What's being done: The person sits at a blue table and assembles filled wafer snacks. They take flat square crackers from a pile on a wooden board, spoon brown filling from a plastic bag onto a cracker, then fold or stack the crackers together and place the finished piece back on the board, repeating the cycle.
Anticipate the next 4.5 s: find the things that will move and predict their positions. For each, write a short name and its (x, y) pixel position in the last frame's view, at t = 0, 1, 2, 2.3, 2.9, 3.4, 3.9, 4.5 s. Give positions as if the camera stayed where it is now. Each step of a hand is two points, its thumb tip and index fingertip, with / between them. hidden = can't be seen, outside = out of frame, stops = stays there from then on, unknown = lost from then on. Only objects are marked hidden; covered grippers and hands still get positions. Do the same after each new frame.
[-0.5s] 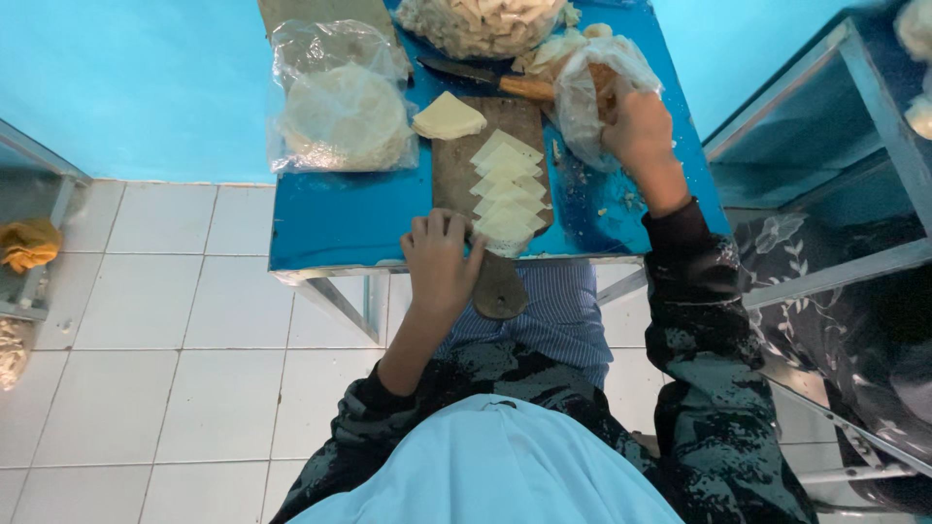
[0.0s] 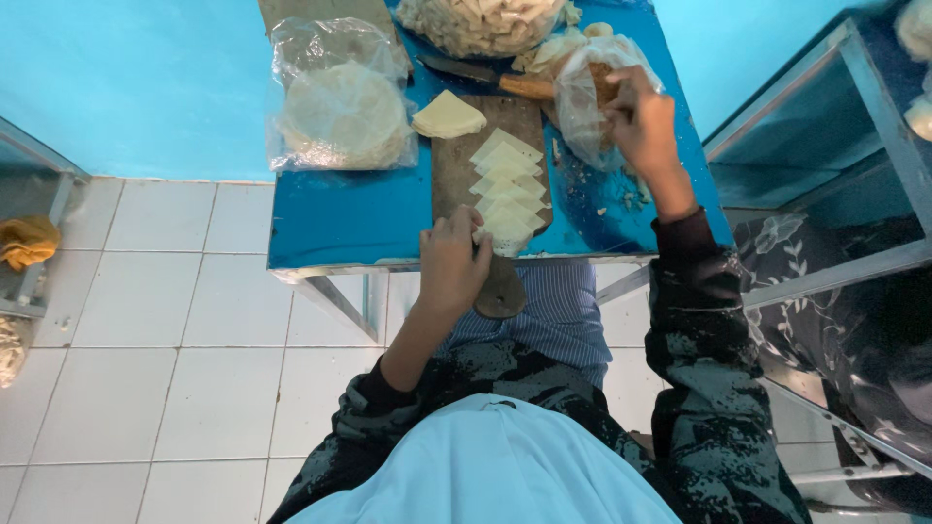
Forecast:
small pale plastic spoon: hidden hidden (627, 100) (639, 100) (529, 204) (517, 203) (647, 80) hidden
thin pale wedge-shaped pastry wrapper: (504, 237) (496, 231) (495, 229) (498, 228) (511, 217) (502, 215) (507, 213) (492, 233)
left hand: (488, 239)/(478, 224) (472, 233)/(465, 211) (471, 231)/(463, 210) (474, 228)/(467, 207) (487, 209)/(480, 192) (479, 203)/(467, 192) (493, 206)/(485, 195) (477, 233)/(472, 218)
right hand: (615, 105)/(617, 77) (616, 94)/(627, 63) (675, 97)/(699, 71) (687, 104)/(724, 81) (579, 214)/(606, 186) (564, 222)/(580, 215) (673, 115)/(702, 91) (502, 240)/(536, 210)

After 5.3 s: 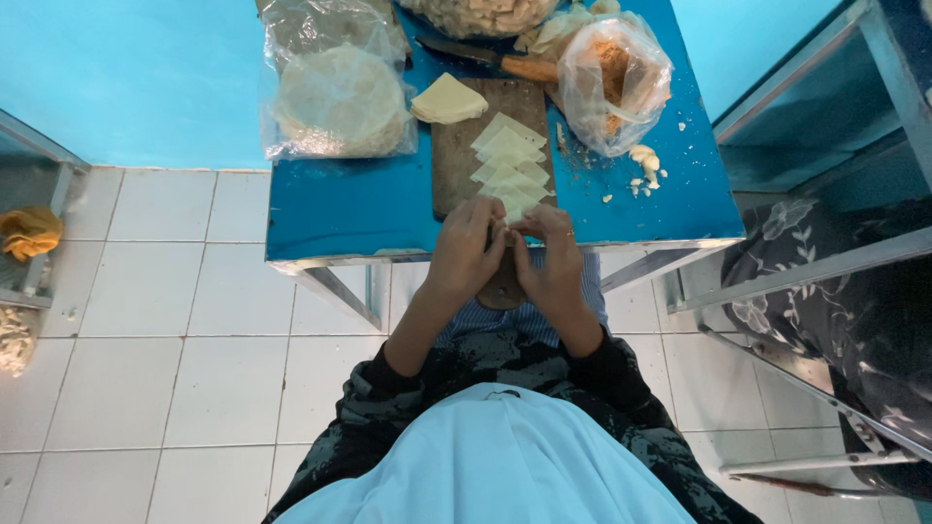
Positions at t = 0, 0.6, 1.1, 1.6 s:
thin pale wedge-shaped pastry wrapper: (510, 224) (498, 251) (535, 258) (547, 284)
left hand: (501, 233)/(497, 215) (491, 274)/(488, 246) (526, 270)/(527, 262) (540, 292)/(536, 285)
right hand: (515, 235)/(532, 212) (511, 255)/(535, 215) (543, 268)/(555, 250) (554, 289)/(570, 244)

